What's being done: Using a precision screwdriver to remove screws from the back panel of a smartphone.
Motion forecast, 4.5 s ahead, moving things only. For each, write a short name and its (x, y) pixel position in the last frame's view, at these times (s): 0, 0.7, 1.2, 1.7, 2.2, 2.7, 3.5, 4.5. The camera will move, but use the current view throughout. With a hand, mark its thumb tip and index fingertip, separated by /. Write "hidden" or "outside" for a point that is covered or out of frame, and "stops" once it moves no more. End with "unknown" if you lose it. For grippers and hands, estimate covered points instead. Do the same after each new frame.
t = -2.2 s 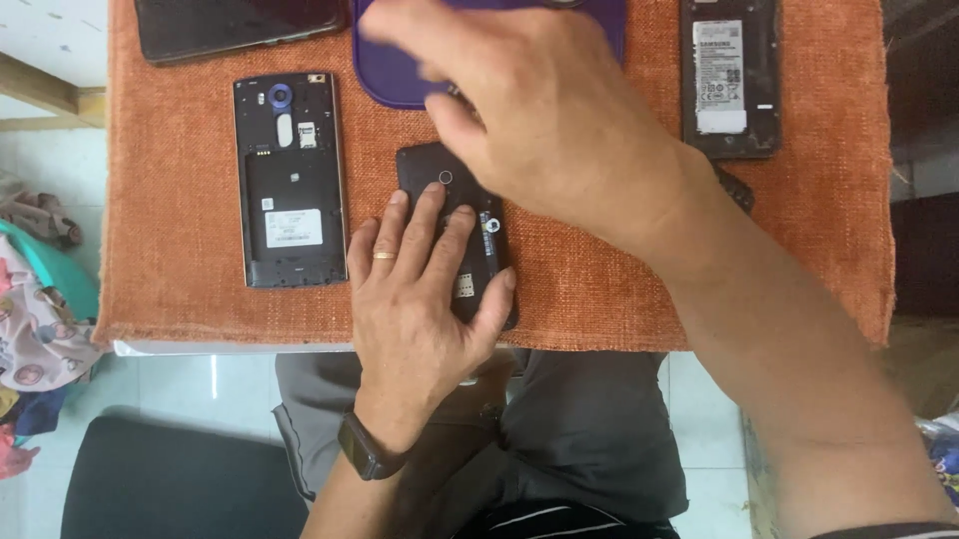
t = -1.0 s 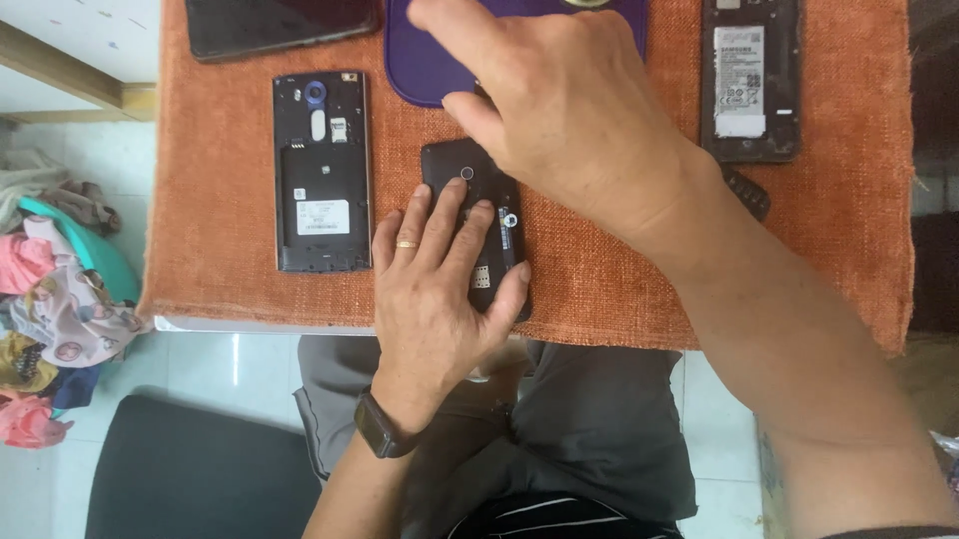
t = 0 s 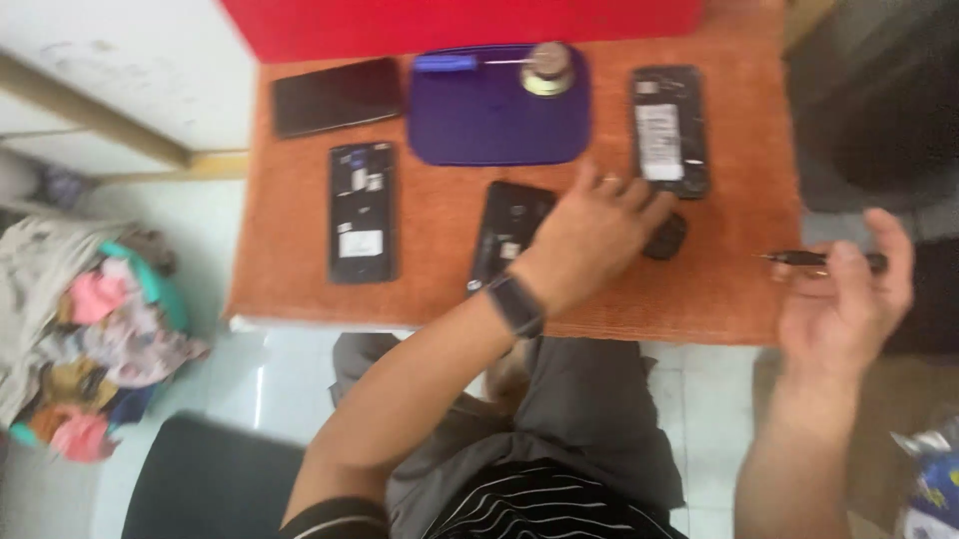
black precision screwdriver: (823, 260) (776, 244) (764, 254) (758, 270) (745, 260) (597, 102) (599, 105) (544, 173)
black keypad phone: (653, 229) (247, 190) (296, 226) stops
black smartphone with exposed dual SIM slots: (506, 241) (506, 241) (506, 241) (506, 241) (518, 248) (520, 263) (516, 262) (507, 258)
left hand: (643, 219)/(664, 203) (288, 222)/(239, 163) (314, 309)/(278, 269) (752, 268)/(754, 206) (550, 295)/(519, 236) (539, 268)/(503, 231) (516, 265)/(502, 251) (461, 289)/(459, 278)
right hand: (839, 246)/(874, 217) (781, 231)/(823, 199) (771, 240)/(817, 205) (770, 255)/(810, 214) (748, 245)/(788, 201) (599, 85)/(616, 27) (600, 86)/(619, 46) (533, 152)/(533, 122)

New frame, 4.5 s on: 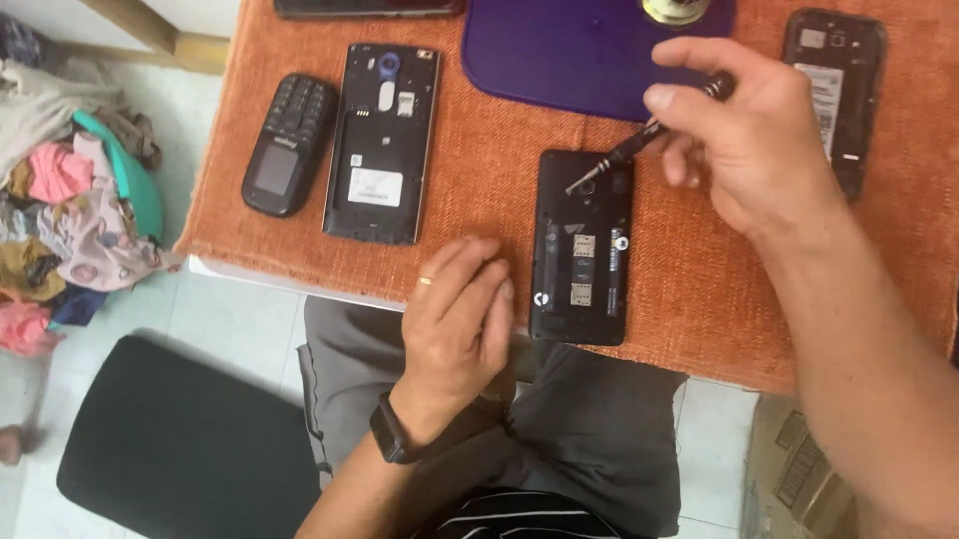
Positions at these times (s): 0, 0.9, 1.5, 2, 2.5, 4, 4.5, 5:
black precision screwdriver: (650, 133) (614, 170) (616, 166) (621, 157) (615, 167) (604, 194) (584, 197) (566, 200)
left hand: (509, 278)/(508, 262) (529, 276)/(526, 253) (533, 275)/(524, 238) (533, 275)/(522, 237) (534, 275)/(522, 243) (547, 294)/(529, 255) (579, 339)/(549, 290) (581, 334)/(555, 285)
right hand: (647, 98)/(653, 54) (600, 148)/(599, 95) (604, 144)/(603, 90) (618, 135)/(616, 69) (612, 155)/(604, 74) (582, 192)/(547, 147) (546, 220)/(492, 179) (529, 182)/(536, 178)

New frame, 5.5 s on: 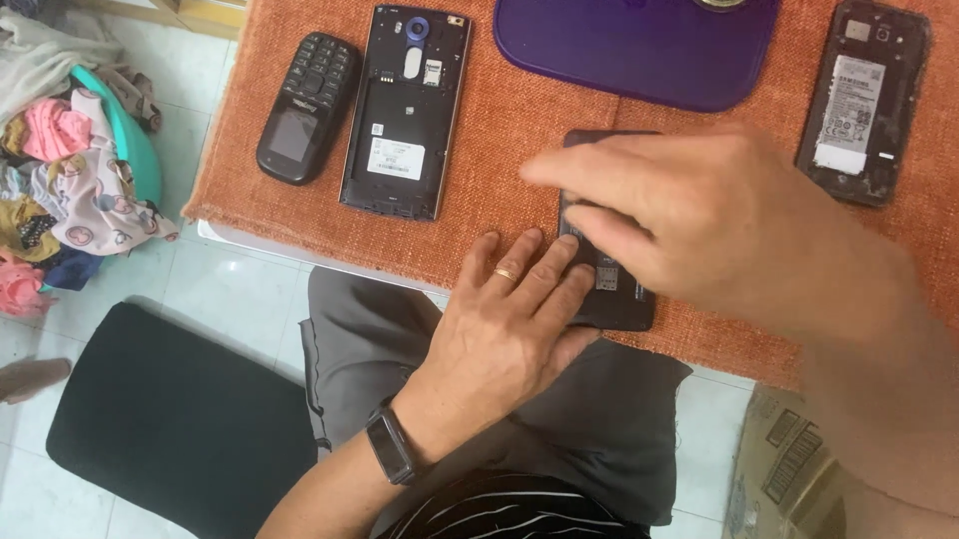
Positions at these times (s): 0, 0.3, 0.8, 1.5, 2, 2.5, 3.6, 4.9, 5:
right hand: (577, 186)/(542, 175) (562, 184)/(543, 169) (564, 184)/(525, 186) (563, 182)/(534, 181) (571, 191)/(530, 187) (570, 194)/(528, 190) (566, 181)/(546, 182) (578, 181)/(537, 160) (589, 191)/(527, 178)

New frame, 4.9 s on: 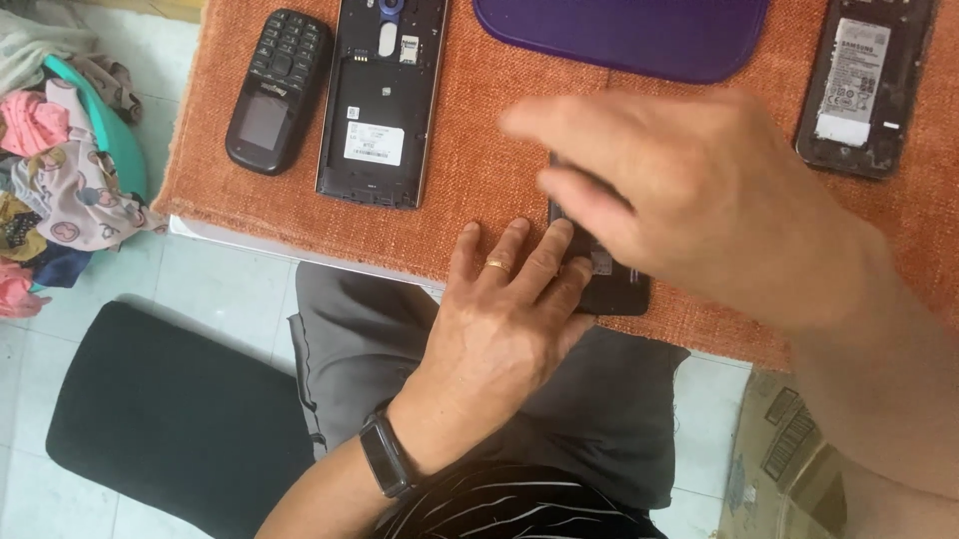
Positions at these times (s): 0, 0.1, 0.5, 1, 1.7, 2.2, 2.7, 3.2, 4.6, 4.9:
right hand: (561, 163)/(515, 142) (573, 173)/(505, 161) (561, 155)/(536, 138) (554, 159)/(551, 167) (565, 170)/(531, 170) (571, 164)/(530, 166) (560, 175)/(517, 175) (566, 152)/(524, 167) (551, 156)/(522, 151) (565, 146)/(527, 147)

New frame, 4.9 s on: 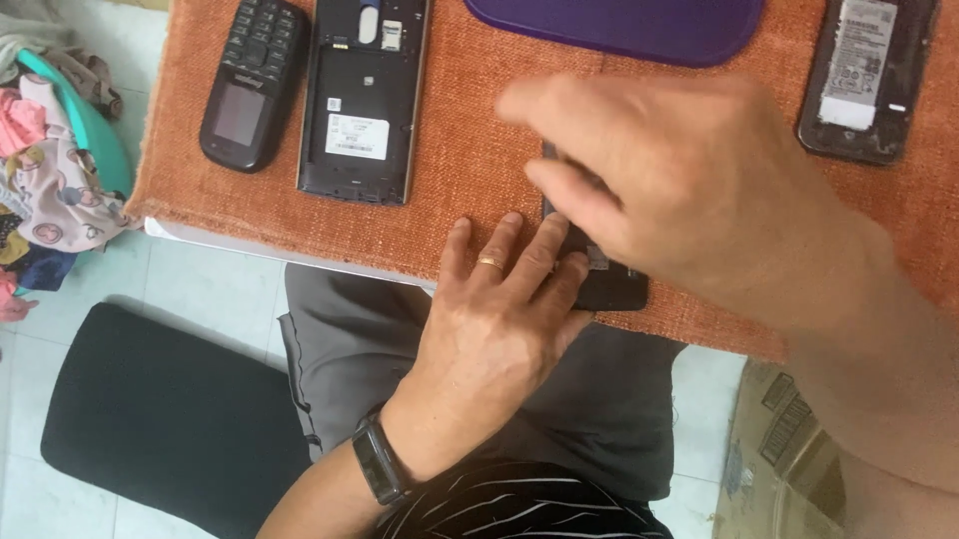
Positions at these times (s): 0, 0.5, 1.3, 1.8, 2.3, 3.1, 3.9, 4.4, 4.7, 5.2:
right hand: (557, 137)/(517, 139) (563, 133)/(529, 134) (549, 134)/(525, 130) (542, 146)/(526, 129) (557, 160)/(500, 162) (574, 166)/(569, 166) (547, 128)/(522, 143) (547, 115)/(541, 148) (556, 117)/(530, 131) (551, 114)/(536, 124)

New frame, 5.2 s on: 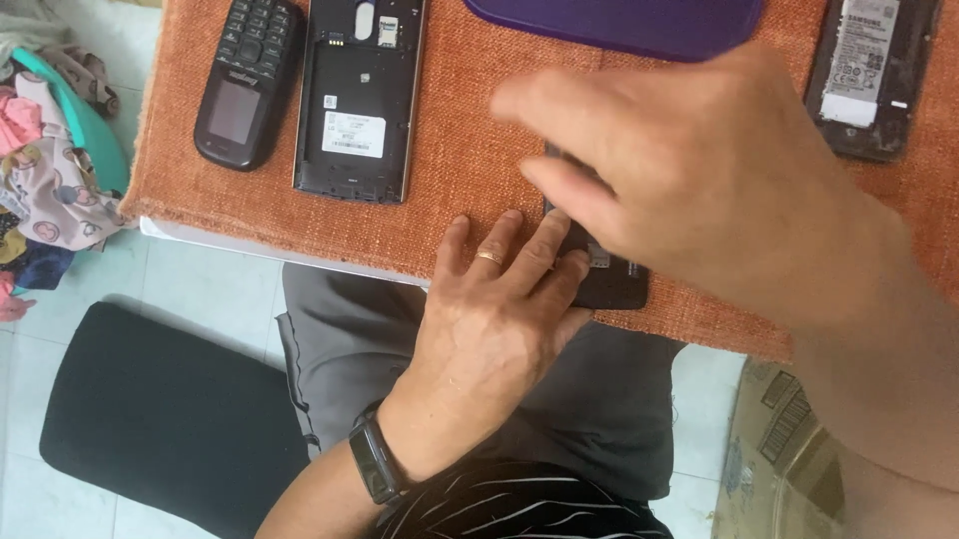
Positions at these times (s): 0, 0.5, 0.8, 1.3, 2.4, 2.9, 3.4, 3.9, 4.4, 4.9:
right hand: (547, 112)/(532, 122) (563, 157)/(495, 157) (563, 151)/(508, 148) (568, 135)/(517, 123) (559, 120)/(542, 140) (563, 122)/(555, 125) (559, 133)/(548, 139) (562, 142)/(549, 168) (556, 148)/(525, 168) (567, 136)/(531, 155)

